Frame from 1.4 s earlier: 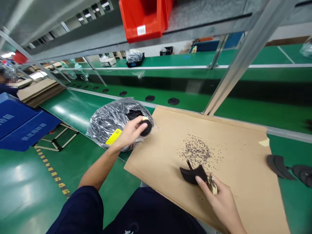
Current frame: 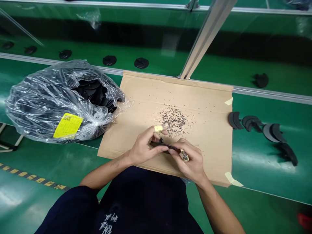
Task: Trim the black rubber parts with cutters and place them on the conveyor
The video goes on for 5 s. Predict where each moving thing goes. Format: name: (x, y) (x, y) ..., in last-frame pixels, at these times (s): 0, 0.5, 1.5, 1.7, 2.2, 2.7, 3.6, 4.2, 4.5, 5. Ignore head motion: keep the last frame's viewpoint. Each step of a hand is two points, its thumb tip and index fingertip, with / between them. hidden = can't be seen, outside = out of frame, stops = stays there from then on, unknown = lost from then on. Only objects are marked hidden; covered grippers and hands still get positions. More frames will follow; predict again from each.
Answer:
cutters with pale yellow handles: (184, 155) (184, 161) (187, 156) (186, 150) (182, 177) (174, 172) (172, 147) (174, 137) (172, 137) (177, 146)
curved black rubber part with stems: (167, 146) (165, 149) (162, 148) (159, 147) (157, 161) (161, 150) (161, 146) (159, 138) (163, 140) (162, 142)
flat black oval disc: (163, 146) (162, 148) (159, 149) (157, 147) (155, 163) (160, 150) (160, 147) (158, 140) (162, 141) (161, 143)
left hand: (168, 146)/(169, 132) (168, 152)/(172, 140) (166, 153)/(166, 145) (165, 150)/(166, 144) (162, 157)/(165, 157) (163, 159)/(169, 148) (166, 151)/(168, 142) (164, 142)/(166, 133) (167, 142)/(169, 136) (166, 143)/(169, 136)
right hand: (169, 147)/(169, 148) (170, 150)/(169, 150) (173, 152)/(172, 150) (175, 146)/(174, 145) (169, 160)/(167, 162) (170, 154)/(167, 158) (180, 140)/(176, 145) (183, 134)/(180, 137) (183, 132)/(179, 136) (173, 142)/(171, 140)

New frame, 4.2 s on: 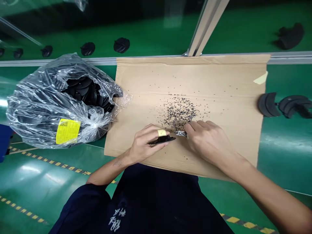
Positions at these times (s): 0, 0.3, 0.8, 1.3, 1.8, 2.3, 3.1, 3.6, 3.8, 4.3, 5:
cutters with pale yellow handles: (182, 134) (179, 135) (186, 147) (205, 168) (207, 162) (182, 148) (184, 129) (177, 139) (173, 149) (231, 160) (252, 160)
curved black rubber part with stems: (162, 139) (168, 139) (168, 140) (168, 141) (169, 148) (171, 151) (171, 141) (166, 134) (163, 141) (166, 52) (150, 43)
flat black oval disc: (161, 141) (167, 140) (167, 141) (170, 143) (170, 151) (172, 154) (171, 143) (165, 136) (161, 143) (166, 54) (150, 45)
curved black rubber part with stems: (290, 36) (290, 36) (290, 36) (290, 36) (290, 36) (290, 36) (290, 36) (290, 36) (290, 36) (290, 36) outside
left hand: (169, 142)/(170, 133) (173, 143)/(175, 136) (172, 145)/(174, 136) (165, 144)/(168, 141) (168, 150)/(174, 144) (171, 152)/(176, 146) (172, 133)/(181, 127) (164, 136)/(171, 133) (164, 154)/(164, 145) (167, 42)/(169, 47) (279, 34)/(266, 43)
right hand: (193, 130)/(189, 133) (194, 128)/(189, 133) (181, 142)/(178, 140) (183, 159)/(182, 155) (189, 151)/(186, 152) (186, 139)/(184, 142) (190, 120)/(188, 126) (179, 134)/(178, 132) (177, 138)/(174, 143) (218, 155)/(226, 146) (255, 162)/(252, 149)

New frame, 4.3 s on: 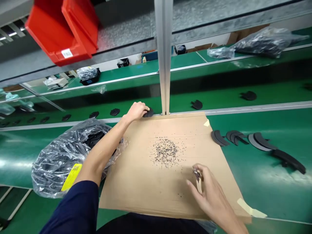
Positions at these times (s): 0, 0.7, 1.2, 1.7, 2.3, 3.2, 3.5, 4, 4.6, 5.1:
cutters with pale yellow handles: (198, 179) (217, 179) (232, 179) (185, 174) (175, 172) (170, 172) (171, 172) (170, 172) (177, 185) (176, 188)
curved black rubber part with stems: (148, 112) (137, 109) stops
flat black oval disc: (148, 114) (137, 110) stops
curved black rubber part with stems: (197, 105) (202, 107) (196, 128) (170, 180) (160, 178) (159, 173) (160, 174) (160, 176) (158, 180) (158, 182)
flat black oval disc: hidden hidden hidden hidden (130, 152) (157, 176) (158, 177) (158, 179) (156, 181) (157, 183)
left hand: (146, 112)/(148, 113) (194, 107)/(193, 109) (191, 123)/(185, 124) (116, 148)/(115, 149) (118, 156)/(121, 151) (152, 168)/(158, 163) (154, 169)/(160, 163) (156, 170)/(160, 163) (160, 182)/(162, 172) (160, 184)/(164, 174)
right hand: (190, 177)/(192, 169) (222, 182)/(212, 169) (221, 176)/(217, 164) (172, 177)/(176, 178) (163, 172)/(168, 175) (159, 173)/(159, 169) (160, 173)/(159, 167) (158, 174)/(158, 169) (162, 181)/(164, 180) (163, 183)/(164, 182)

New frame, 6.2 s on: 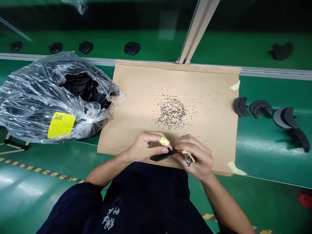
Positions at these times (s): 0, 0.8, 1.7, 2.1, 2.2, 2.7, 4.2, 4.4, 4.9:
cutters with pale yellow handles: (188, 158) (180, 140) (176, 135) (181, 130) (184, 131) (160, 152) (175, 138) (180, 135) (186, 132)
curved black rubber part with stems: (164, 155) (163, 139) (159, 132) (161, 130) (159, 129) (167, 133) (165, 138) (166, 138) (166, 131)
flat black oval disc: (162, 157) (162, 141) (158, 133) (160, 132) (158, 131) (166, 134) (165, 140) (166, 139) (165, 132)
left hand: (169, 149)/(172, 149) (166, 142)/(168, 135) (164, 136)/(167, 128) (163, 132)/(170, 123) (163, 132)/(169, 123) (159, 134)/(166, 132) (161, 138)/(168, 133) (162, 138)/(170, 132) (166, 134)/(166, 131)
right hand: (172, 151)/(174, 149) (181, 139)/(177, 137) (183, 130)/(179, 134) (189, 126)/(184, 127) (184, 130)/(181, 129) (170, 141)/(167, 144) (182, 131)/(176, 135) (182, 131)/(176, 133) (174, 133)/(177, 127)

